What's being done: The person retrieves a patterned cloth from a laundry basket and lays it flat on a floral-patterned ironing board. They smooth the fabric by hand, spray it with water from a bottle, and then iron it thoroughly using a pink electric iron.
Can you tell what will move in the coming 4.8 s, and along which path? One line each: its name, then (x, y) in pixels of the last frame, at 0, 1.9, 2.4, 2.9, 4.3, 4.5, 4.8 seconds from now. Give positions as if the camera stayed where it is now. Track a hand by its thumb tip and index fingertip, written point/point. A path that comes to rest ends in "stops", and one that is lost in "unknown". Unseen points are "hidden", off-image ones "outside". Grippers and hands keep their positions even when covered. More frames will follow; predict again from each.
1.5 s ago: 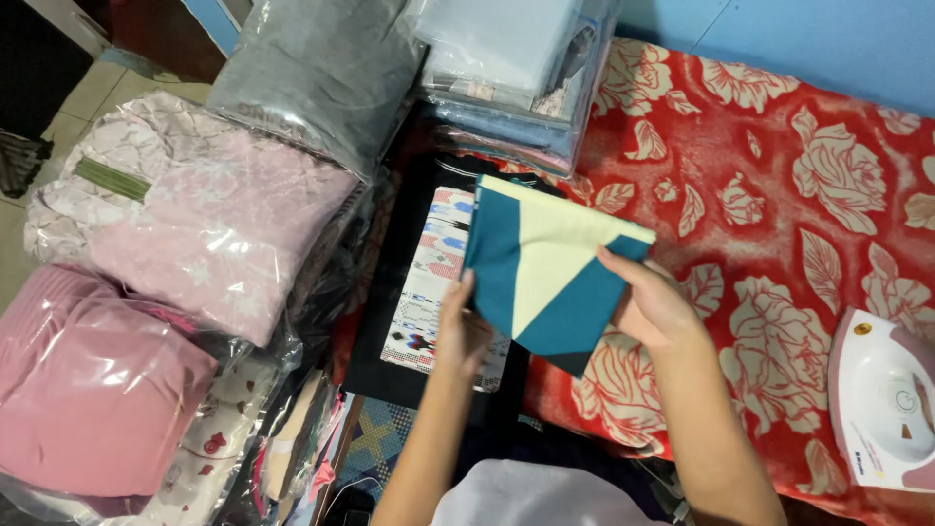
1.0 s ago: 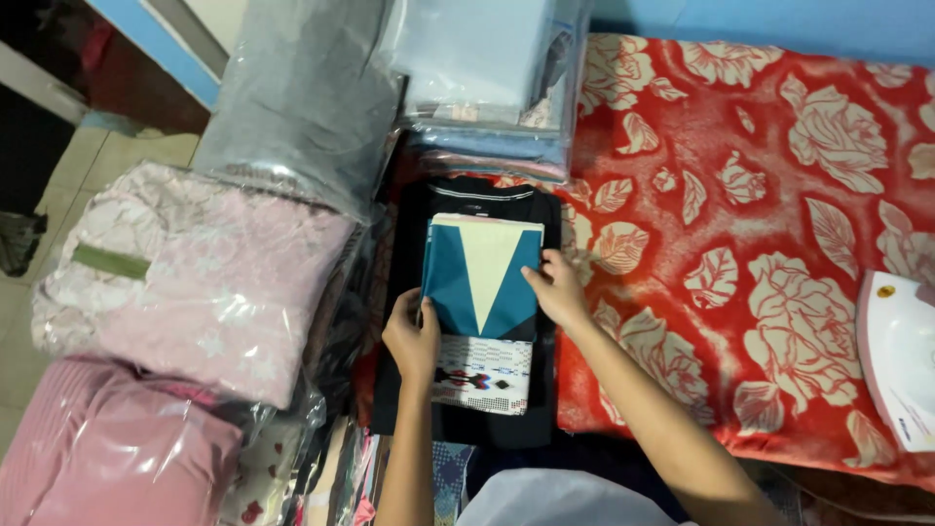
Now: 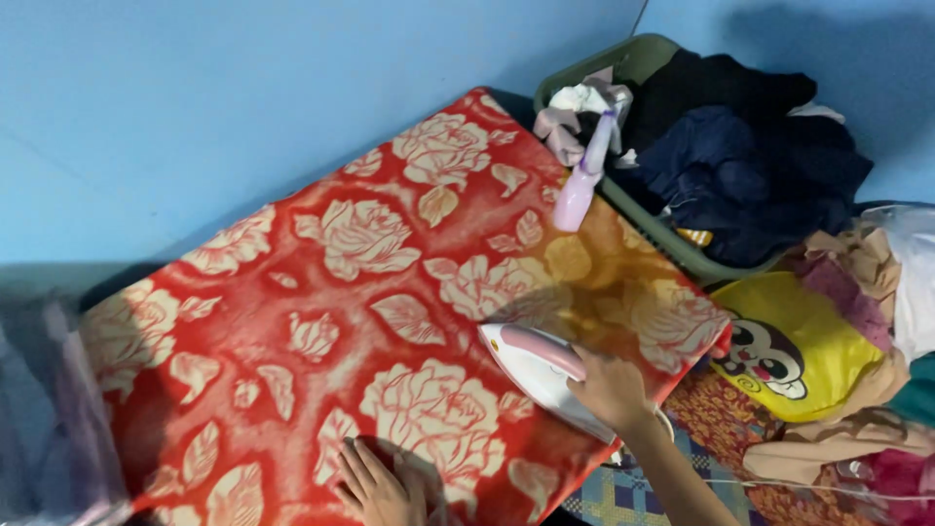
pink and white electric iron: (548, 377) (605, 377) stops
teal star-patterned cloth: hidden hidden (747, 90) (654, 167) (609, 109) (588, 115) (590, 124)
white garment: hidden hidden (806, 100) (725, 180) (694, 67) (669, 91) (671, 112)
navy blue garment: (745, 178) (745, 178) (745, 178) (745, 178) (757, 129) (737, 149) (728, 150)
left hand: (399, 459)/(354, 443) (438, 424)/(409, 401) (433, 422)/(409, 398) (444, 419)/(418, 393) (493, 383)/(471, 362) stops

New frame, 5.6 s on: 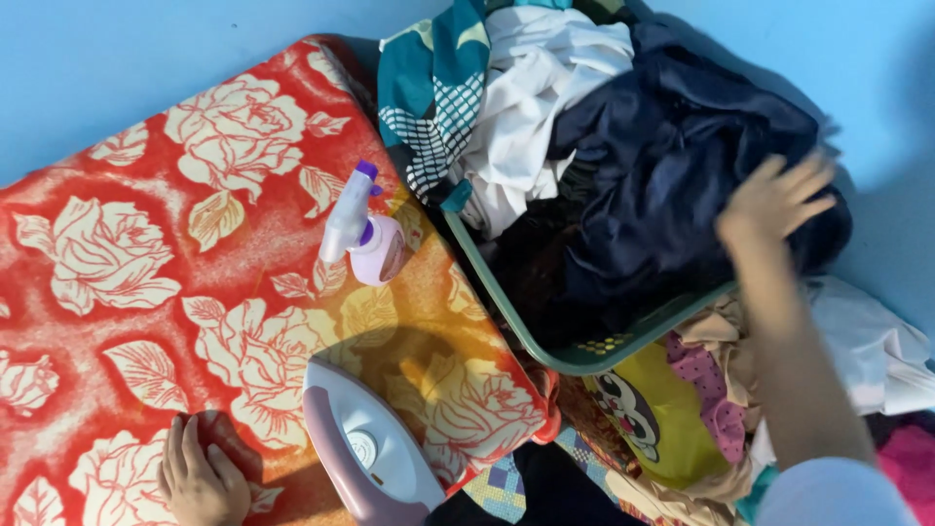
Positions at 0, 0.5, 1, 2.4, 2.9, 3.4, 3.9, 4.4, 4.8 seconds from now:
pink and white electric iron: (365, 446) (365, 446) (365, 446) (365, 446) (423, 449) (525, 366) stops
teal star-patterned pillowcase: hidden hidden (598, 175) hidden (154, 448) (170, 457) (149, 477) (188, 507) (180, 506)
navy blue garment: (687, 175) (711, 190) (714, 193) (519, 312) stops
left hand: (210, 446)/(189, 419) (199, 438)/(185, 463) (211, 460)/(187, 434) outside outside outside outside outside (122, 515)/(88, 481)
right hand: (732, 206)/(779, 158) (575, 201)/(604, 186) (620, 169)/(630, 172) unknown

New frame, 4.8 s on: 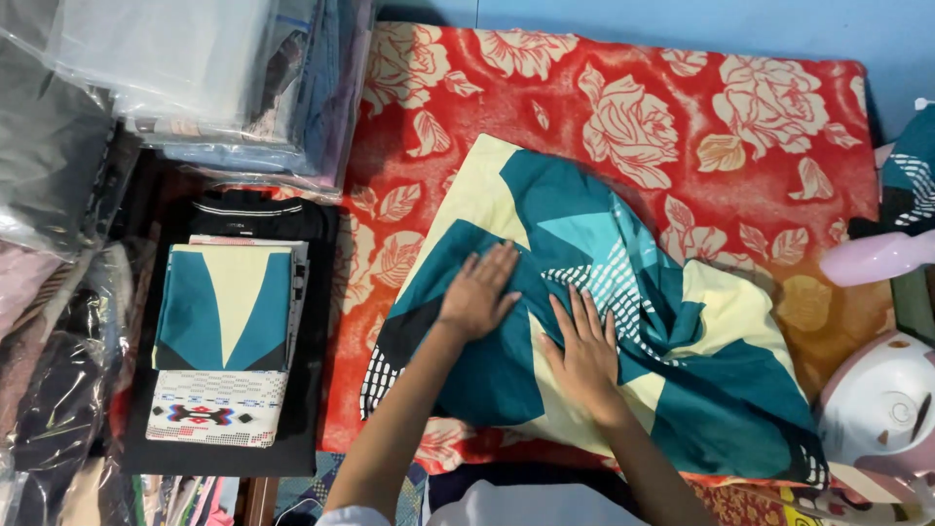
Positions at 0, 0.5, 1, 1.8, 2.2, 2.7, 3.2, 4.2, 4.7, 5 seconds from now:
teal star-patterned pillowcase: (592, 321) (580, 307) (570, 298) (559, 290) (570, 301) (592, 322) (582, 265) (565, 253) (616, 317) (622, 241)
left hand: (517, 295)/(511, 253) (473, 254)/(454, 212) (470, 262)/(444, 202) (470, 263)/(445, 201) (471, 263)/(445, 202) (468, 213)/(442, 186) (399, 107)/(374, 101) (347, 328)/(344, 337) (229, 334)/(250, 318) (123, 115)/(108, 66)
right hand: (543, 334)/(552, 296) (537, 336)/(547, 297) (510, 292)/(503, 266) (475, 247)/(461, 231) (466, 244)/(460, 225) (759, 318)/(786, 298) (852, 205)/(873, 193) (782, 353)/(783, 373) unknown

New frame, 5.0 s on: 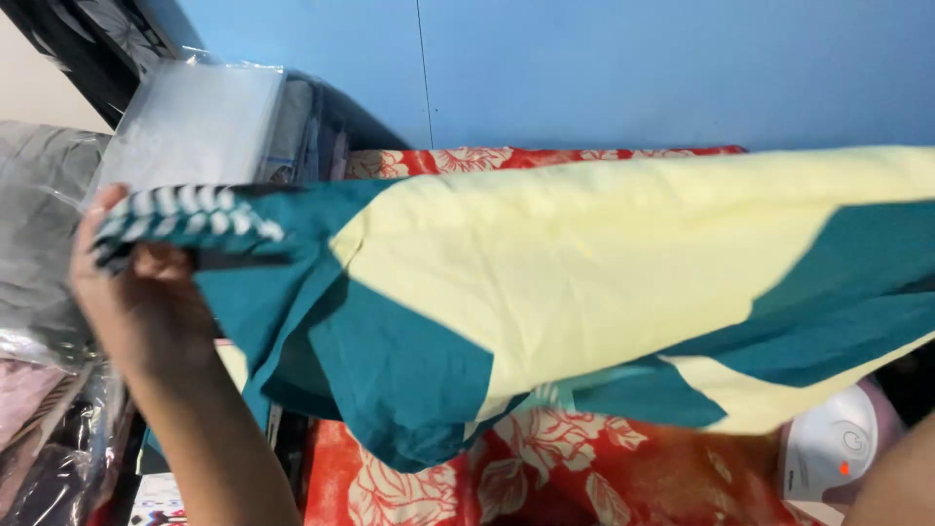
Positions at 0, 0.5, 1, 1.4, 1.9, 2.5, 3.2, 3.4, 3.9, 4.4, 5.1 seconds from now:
teal star-patterned pillowcase: (541, 285) (553, 326) (548, 281) (540, 289) (537, 310) (537, 301) (532, 312) (529, 304) (541, 299) (532, 298) (528, 301)
left hand: (134, 227)/(126, 195) (357, 184)/(367, 184) (434, 321)/(401, 309) (370, 372)/(359, 387) (382, 336)/(365, 328) (432, 200)/(433, 186) (422, 188)/(401, 173) (443, 207)/(433, 193) (452, 243)/(426, 246) (529, 316)/(531, 284) (491, 220)/(472, 188)

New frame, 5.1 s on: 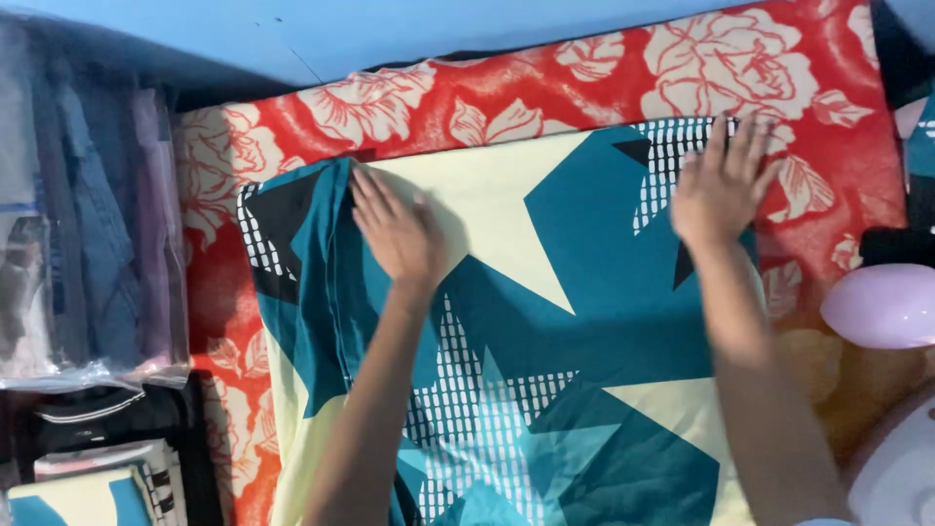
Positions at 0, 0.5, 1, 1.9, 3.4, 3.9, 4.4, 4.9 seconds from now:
teal star-patterned pillowcase: (504, 336) (506, 348) (494, 349) (499, 364) (453, 332) (502, 347) (508, 352) (490, 344)
left hand: (442, 214)/(403, 173) (546, 448)/(533, 402) (485, 461)/(433, 415) outside/(328, 516) (399, 491)/(276, 472) (382, 486)/(290, 472) (563, 324)/(544, 266) (432, 236)/(368, 217)
right hand: (674, 166)/(698, 130) (620, 411)/(643, 377) (723, 466)/(757, 424) (334, 217)/(344, 217) (247, 248)/(222, 202) (445, 404)/(455, 349) (604, 297)/(603, 250) (667, 191)/(722, 145)

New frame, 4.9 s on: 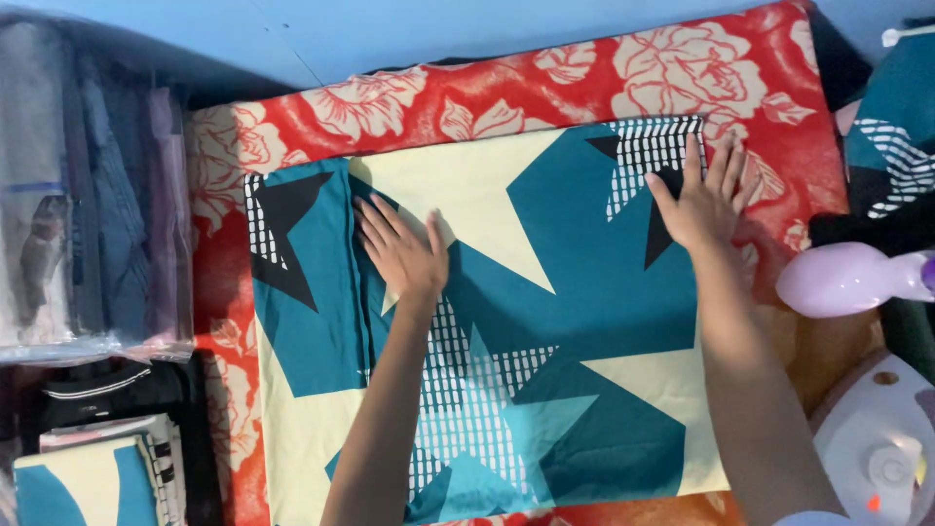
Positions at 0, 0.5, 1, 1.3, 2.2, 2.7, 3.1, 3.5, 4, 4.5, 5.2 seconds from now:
pink and white electric iron: (879, 446) (879, 446) (879, 446) (879, 446) (879, 446) (879, 446) (879, 446) (879, 446) (809, 507) (464, 426) (475, 398)
lilac spray bottle: (858, 281) (858, 281) (917, 268) (833, 337) outside outside outside (919, 324) (893, 330) stops
left hand: (439, 218)/(380, 201) (488, 443)/(441, 395) (513, 514)/(463, 469) outside/(402, 489) (283, 476)/(260, 442) (270, 481)/(252, 454) (302, 470)/(265, 456) (317, 479)/(269, 462) (328, 462)/(281, 450) (381, 459)/(334, 421) (373, 453)/(366, 450)
right hand: (651, 178)/(699, 138) (665, 424)/(699, 385) outside (829, 312)/(885, 299) (668, 515)/(662, 487) outside outside (911, 322)/outside (820, 518)/(848, 510) (441, 423)/(438, 383) (433, 382)/(441, 375)

